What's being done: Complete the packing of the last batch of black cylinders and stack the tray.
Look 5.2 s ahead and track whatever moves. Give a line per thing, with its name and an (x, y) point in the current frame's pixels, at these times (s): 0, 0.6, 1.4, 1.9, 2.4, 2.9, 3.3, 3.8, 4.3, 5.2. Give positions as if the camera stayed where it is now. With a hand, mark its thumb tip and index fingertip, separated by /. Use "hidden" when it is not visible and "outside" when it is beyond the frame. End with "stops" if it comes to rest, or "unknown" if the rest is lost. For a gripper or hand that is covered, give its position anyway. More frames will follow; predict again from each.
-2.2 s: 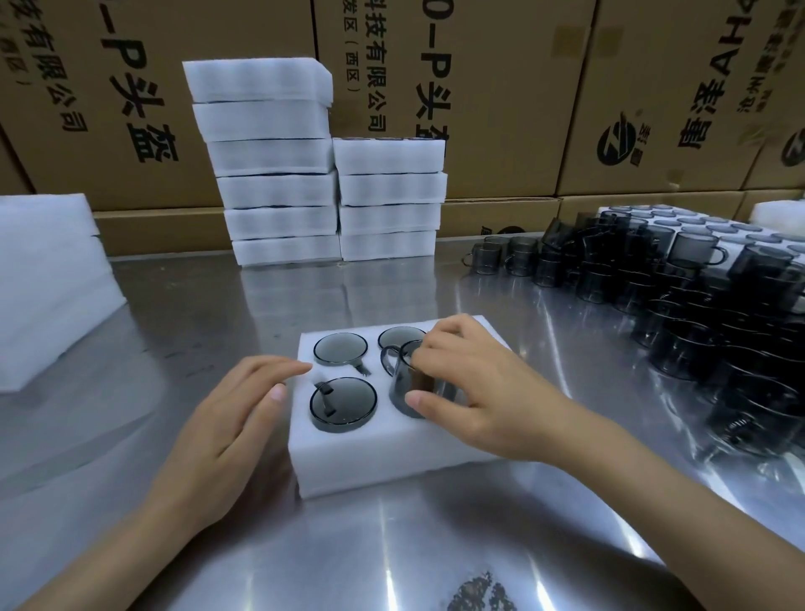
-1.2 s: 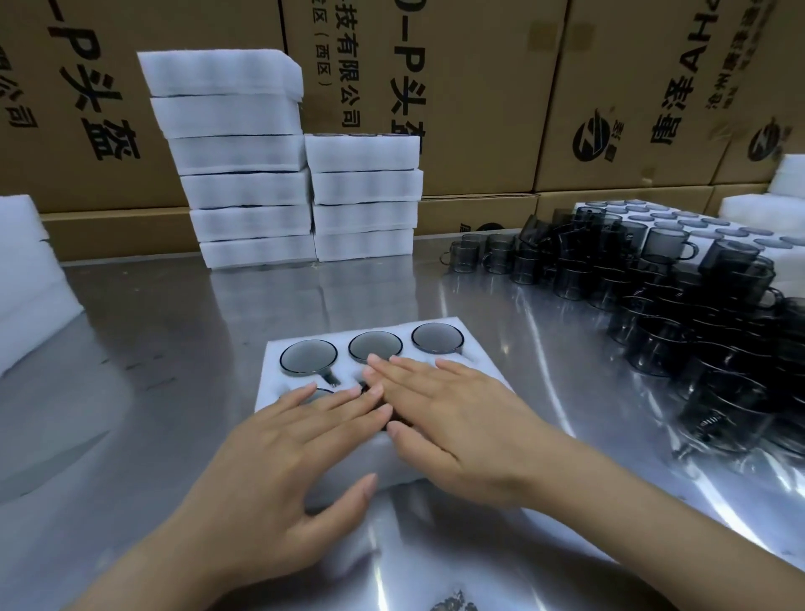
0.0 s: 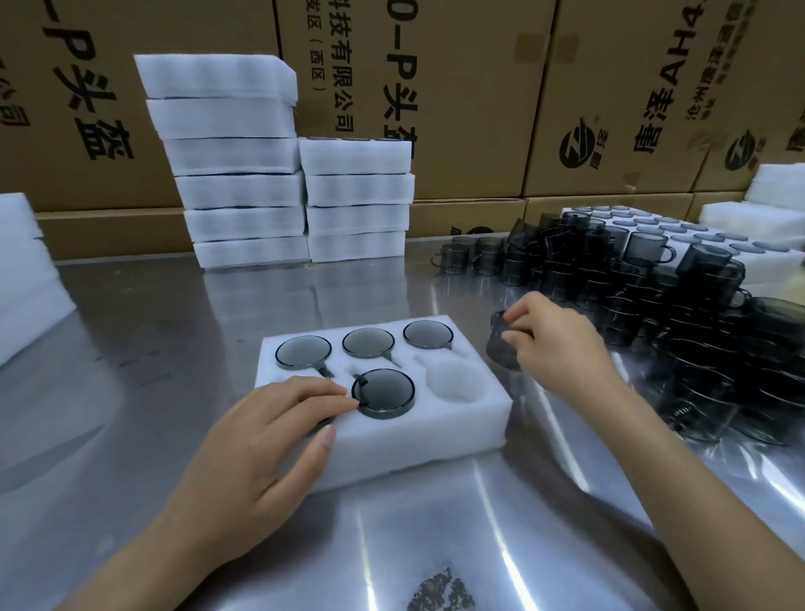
white foam tray: (384, 397) (384, 397) (384, 397) (384, 397) (384, 397) (376, 293) (365, 224) (364, 101) (347, 113) (353, 120)
smoky glass mug: (382, 392) (382, 392) (382, 392) (382, 392) (382, 392) (375, 288) (375, 215) (363, 86) hidden hidden
smoky glass mug: (509, 340) (452, 354) (456, 368) (455, 382) (456, 379) (449, 283) (427, 213) (407, 86) hidden hidden
left hand: (329, 426)/(355, 409) (325, 422)/(357, 408) (426, 440)/(436, 359) (459, 448)/(460, 371) (339, 378)/(309, 311) (302, 318)/(305, 299) (304, 245)/(303, 242) (308, 301)/(306, 284) (322, 299)/(314, 279) (295, 295)/(293, 284)
right hand: (510, 324)/(512, 314) (462, 357)/(454, 347) (482, 354)/(453, 304) (480, 394)/(436, 349) (487, 381)/(489, 355) (440, 296)/(438, 282) (385, 220)/(379, 236) (367, 78)/(373, 105) (357, 94)/(366, 122) (347, 280)/(329, 312)

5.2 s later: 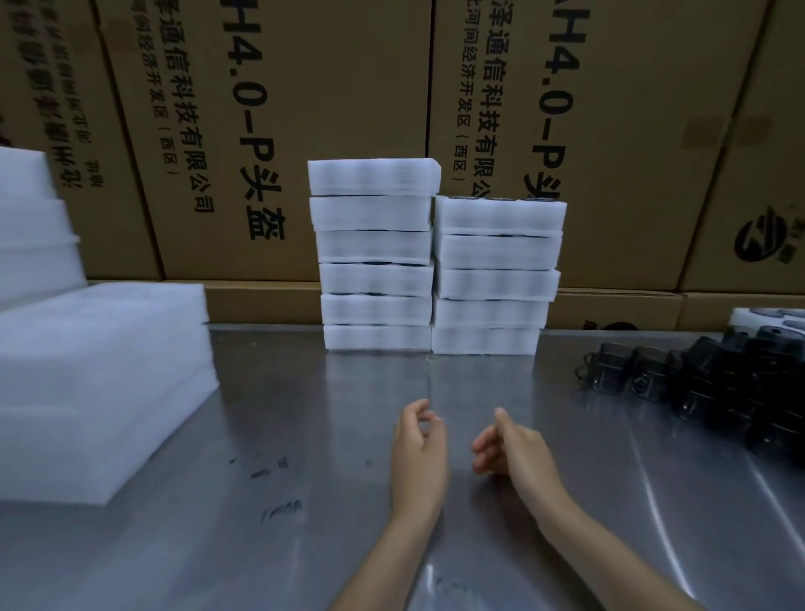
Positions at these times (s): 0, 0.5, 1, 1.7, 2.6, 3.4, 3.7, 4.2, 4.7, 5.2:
white foam tray: (88, 334) (72, 334) (179, 264) (531, 608) outside outside stops
smoky glass mug: hidden hidden hidden hidden (767, 447) (729, 497) (630, 477) (502, 525) (497, 544) (493, 551)
left hand: (433, 417)/(430, 401) (216, 359)/(190, 302) (138, 319)/(170, 268) (443, 552)/(427, 467) (464, 511)/(470, 480) (465, 511)/(485, 500) (459, 497)/(489, 501) (451, 482)/(501, 502) (466, 520)/(487, 467) (479, 560)/(498, 505)
right hand: (495, 408)/(475, 449) (490, 494)/(478, 552) (509, 490)/(490, 540) (671, 502)/(648, 493) (754, 439)/(794, 427) (710, 474)/(734, 495) (627, 464)/(640, 419) (477, 536)/(486, 454) (512, 557)/(494, 470) (509, 573)/(483, 504)

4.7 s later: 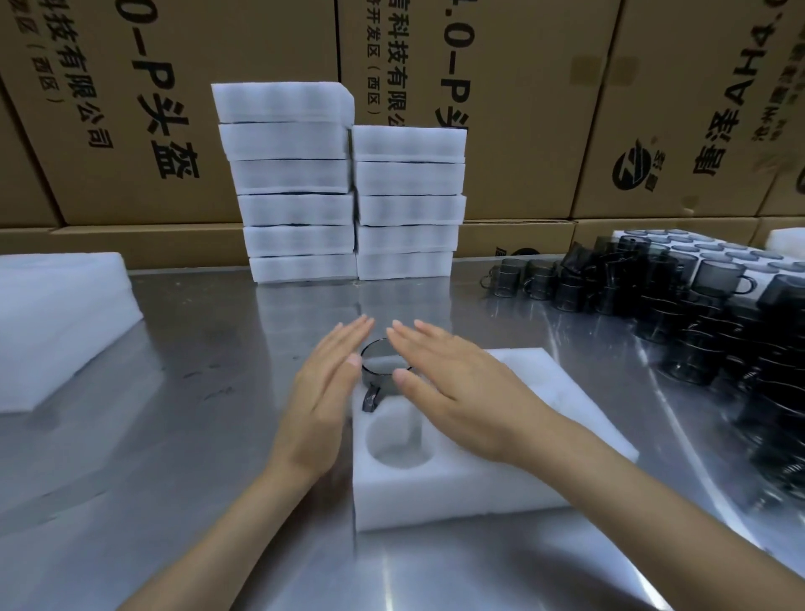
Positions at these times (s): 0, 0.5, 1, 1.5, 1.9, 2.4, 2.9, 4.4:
smoky glass mug: (503, 280) (503, 280) (495, 277) (496, 277) (487, 295) (459, 316) (457, 360) (461, 372)
left hand: (359, 351)/(377, 317) (368, 373)/(388, 347) (374, 381)/(378, 345) (380, 385)/(374, 341) (380, 387)/(379, 348) (381, 387)/(392, 364) (378, 384)/(398, 369) (396, 400)/(390, 340)
right hand: (393, 370)/(385, 322) (393, 385)/(381, 355) (493, 281)/(499, 288) (495, 279)/(504, 279) (475, 294)/(486, 292) (456, 326)/(475, 330) (452, 373)/(471, 374) (635, 347)/(664, 337)

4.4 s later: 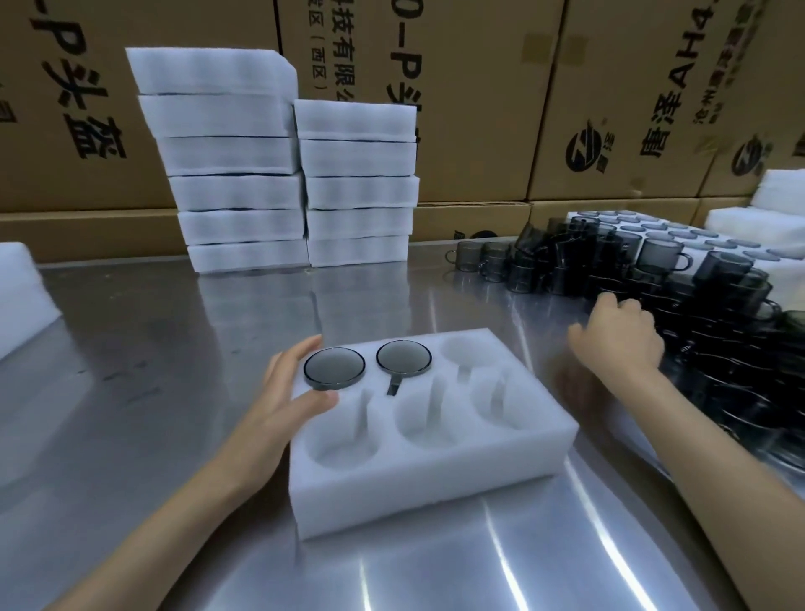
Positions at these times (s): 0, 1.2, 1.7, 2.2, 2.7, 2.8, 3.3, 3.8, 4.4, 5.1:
smoky glass mug: (606, 330) (471, 332) (470, 343) (472, 348) stops
smoky glass mug: hidden hidden hidden hidden hidden hidden (603, 348) (561, 356) (538, 356) (507, 385)
left hand: (333, 394)/(329, 330) (332, 394)/(335, 334) (332, 395)/(338, 336) (445, 376)/(467, 331) (434, 356)/(453, 335) (404, 339)/(422, 325) (297, 383)/(316, 372) (285, 386)/(318, 374) stops
right hand: (581, 326)/(608, 315) (440, 315)/(445, 286) (425, 333)/(440, 297) (501, 348)/(464, 330) (530, 323)/(522, 303) (574, 327)/(583, 313) (582, 338)/(578, 328) (549, 359)/(560, 314) (519, 366)/(518, 326) (501, 405)/(484, 339)

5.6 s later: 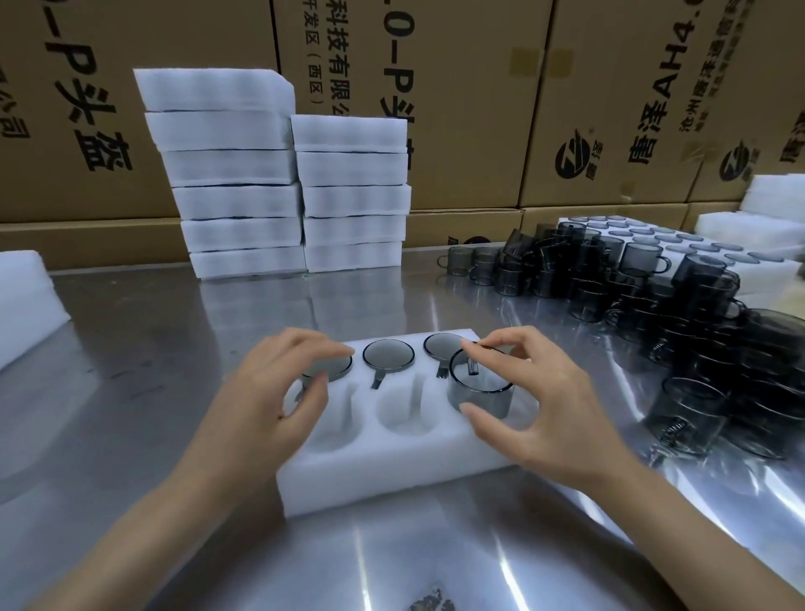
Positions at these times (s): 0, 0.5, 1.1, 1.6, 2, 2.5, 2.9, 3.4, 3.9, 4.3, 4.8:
smoky glass mug: hidden hidden hidden (640, 369) (596, 382) (578, 376) (423, 370) (412, 382) (409, 386) (406, 398) (399, 396)
left hand: (323, 375)/(351, 357) (468, 436)/(485, 353) (458, 457)/(479, 376) (419, 399)/(432, 374) (399, 448)/(382, 441) (393, 433)/(371, 430) (386, 434)/(385, 387) (390, 432)/(383, 362) (389, 429)/(386, 361) (395, 450)/(393, 399) (372, 425)/(383, 386)
right hand: (467, 405)/(459, 342) (462, 398)/(466, 331) (488, 411)/(466, 360) (614, 377)/(630, 348) (574, 386)/(551, 356) (548, 380)/(569, 336) (428, 402)/(397, 300) (447, 400)/(411, 313) (442, 390)/(405, 345) (425, 427)/(389, 374) (536, 324)/(530, 299)

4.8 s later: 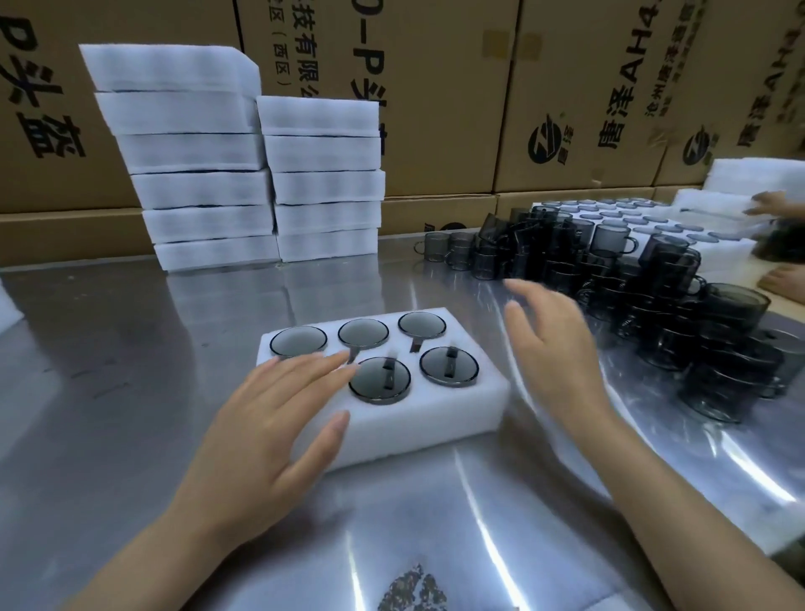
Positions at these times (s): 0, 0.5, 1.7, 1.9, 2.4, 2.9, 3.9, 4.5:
smoky glass mug: hidden (617, 325) (383, 310) (289, 361) (276, 375) (286, 375) (301, 397) (300, 390)
left hand: (348, 408)/(359, 370) (336, 398)/(358, 369) (327, 389)/(314, 308) (314, 409)/(284, 306) (293, 411)/(272, 326) (325, 405)/(285, 355) (319, 462)/(310, 380) (312, 377)/(310, 363)
right hand: (509, 304)/(503, 280) (582, 324)/(610, 305) (395, 319)/(377, 279) (296, 379)/(268, 349) (369, 328)/(339, 289) (314, 386)/(291, 329) (314, 420)/(295, 369) (452, 361)/(445, 368)

